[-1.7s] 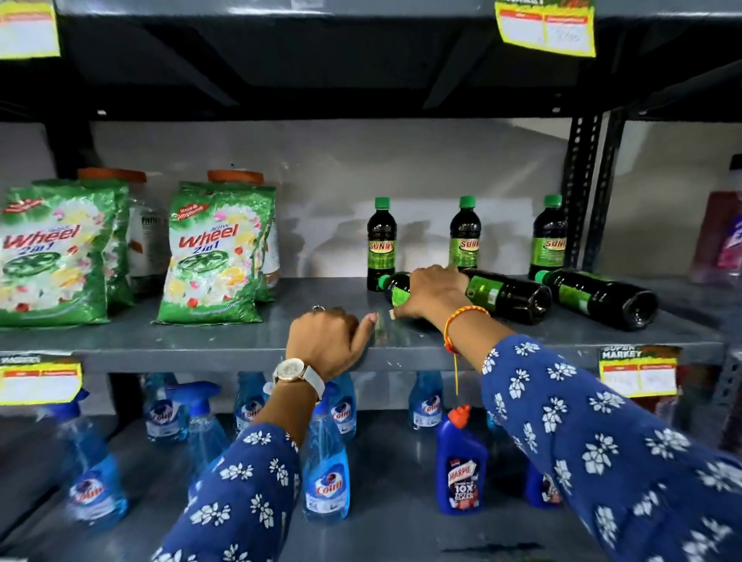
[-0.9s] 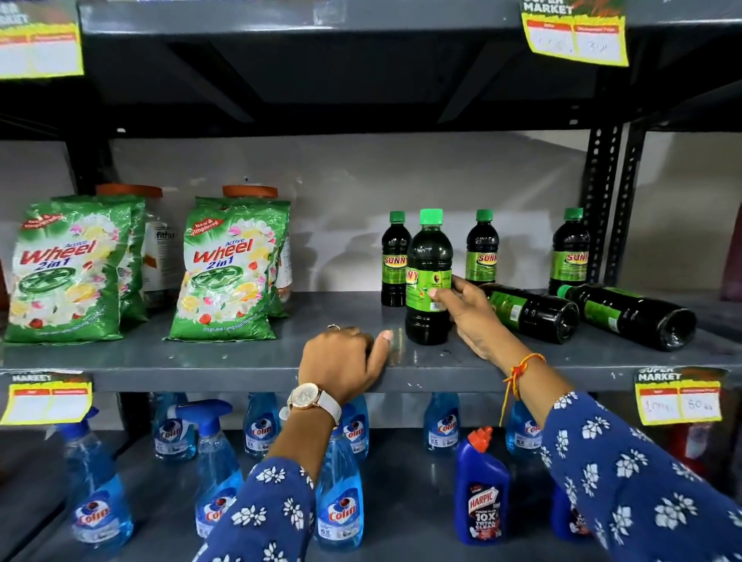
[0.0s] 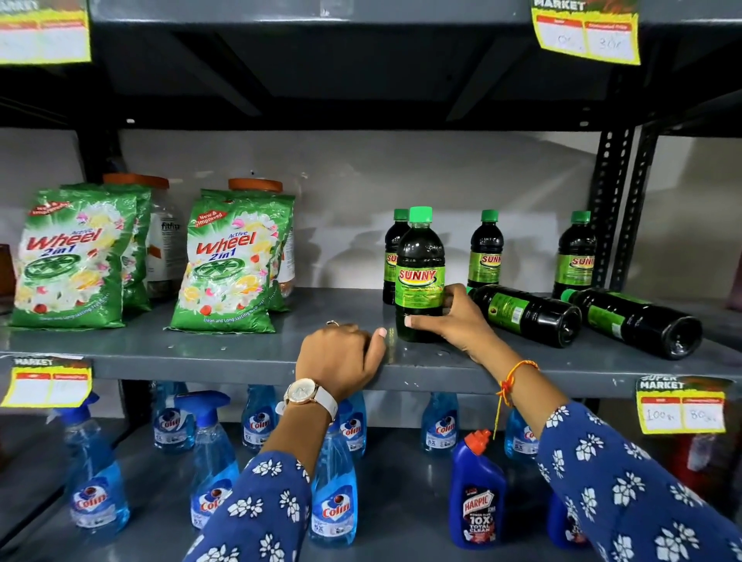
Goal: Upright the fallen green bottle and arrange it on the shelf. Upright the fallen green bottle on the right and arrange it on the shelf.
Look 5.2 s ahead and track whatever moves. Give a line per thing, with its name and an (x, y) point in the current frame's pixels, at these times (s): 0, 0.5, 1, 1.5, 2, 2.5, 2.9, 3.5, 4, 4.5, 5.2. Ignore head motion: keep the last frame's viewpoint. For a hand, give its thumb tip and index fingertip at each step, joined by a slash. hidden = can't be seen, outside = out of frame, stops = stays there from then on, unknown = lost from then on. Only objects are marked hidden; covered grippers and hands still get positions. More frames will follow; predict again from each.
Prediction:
dark Sunny bottle with green cap: (524, 315) (524, 315) (524, 315) (501, 308) (506, 276) (526, 281) (524, 281) (523, 280) (551, 287) (558, 288) (566, 289)
left hand: (380, 330)/(354, 363) (376, 328)/(352, 363) (376, 322)/(358, 350) (554, 330)/(520, 355) (531, 342)/(509, 370) (527, 341)/(509, 368) (526, 341)/(508, 368) (516, 342)/(503, 367) (516, 336)/(502, 369) (519, 328)/(506, 341) (653, 347)/(632, 375)
right hand: (404, 321)/(429, 293) (407, 332)/(419, 302) (412, 340)/(427, 312) (504, 314)/(529, 288) (512, 287)/(529, 276) (509, 301)/(536, 283) (514, 317)/(545, 289) (517, 315)/(534, 293) (540, 330)/(556, 310) (549, 332)/(558, 303) (604, 325)/(622, 307)

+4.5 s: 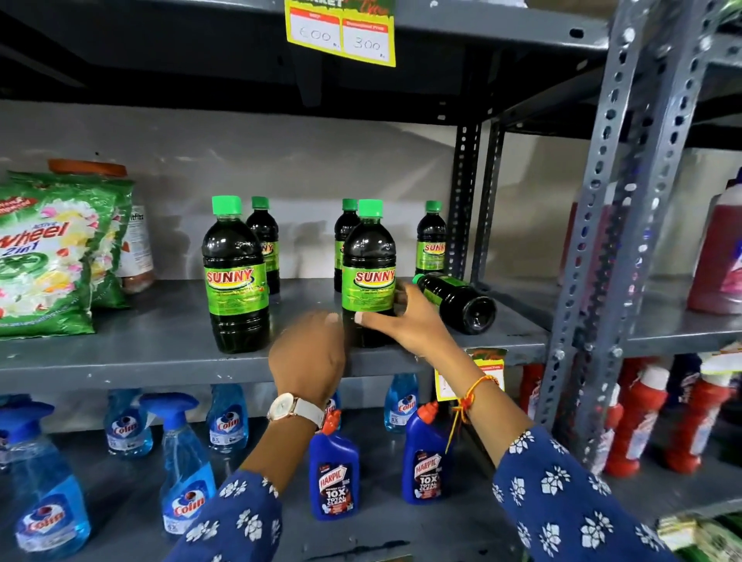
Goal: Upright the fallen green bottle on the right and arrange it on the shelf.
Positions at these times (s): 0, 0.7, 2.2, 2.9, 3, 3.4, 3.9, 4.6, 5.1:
dark Sunny bottle with green cap: (456, 302) (447, 300) (456, 268) (456, 268) (455, 268) (451, 266) (470, 274) stops
left hand: (325, 315)/(326, 327) (445, 325)/(432, 350) (443, 326)/(432, 350) (441, 328)/(432, 344) (442, 329)/(432, 343) (439, 328)/(430, 343) (440, 328)/(430, 349) (447, 332)/(435, 348) (253, 292)/(190, 283)
right hand: (353, 317)/(374, 289) (425, 307)/(449, 289) (448, 304)/(473, 277) (450, 304)/(467, 281) (454, 305)/(461, 283) (455, 303)/(458, 284) (478, 315)/(477, 294) (479, 318)/(476, 294) (363, 293)/(389, 262)

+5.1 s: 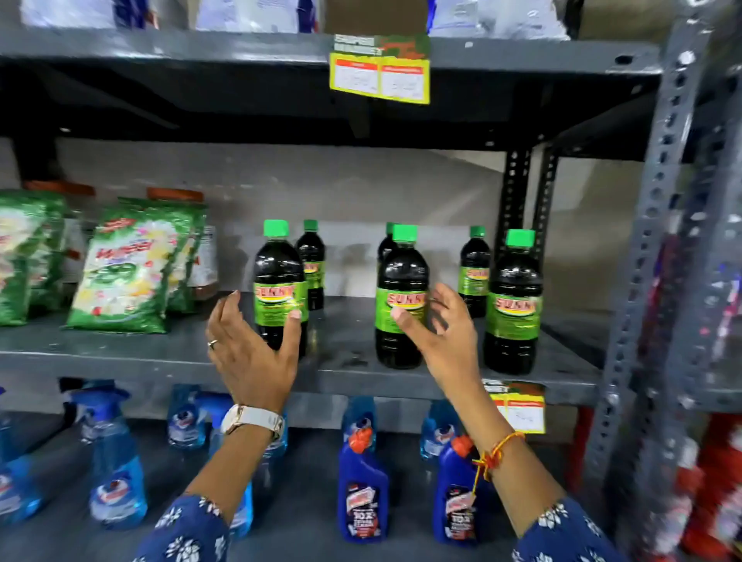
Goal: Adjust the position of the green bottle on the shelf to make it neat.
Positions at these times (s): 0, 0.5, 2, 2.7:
left hand: (290, 307)/(239, 295) (306, 336)/(258, 321) (426, 346)/(369, 333) (428, 343)/(378, 341)
right hand: (391, 315)/(419, 286) (370, 350)/(402, 319) (485, 357)/(510, 334) (485, 357)/(508, 329)

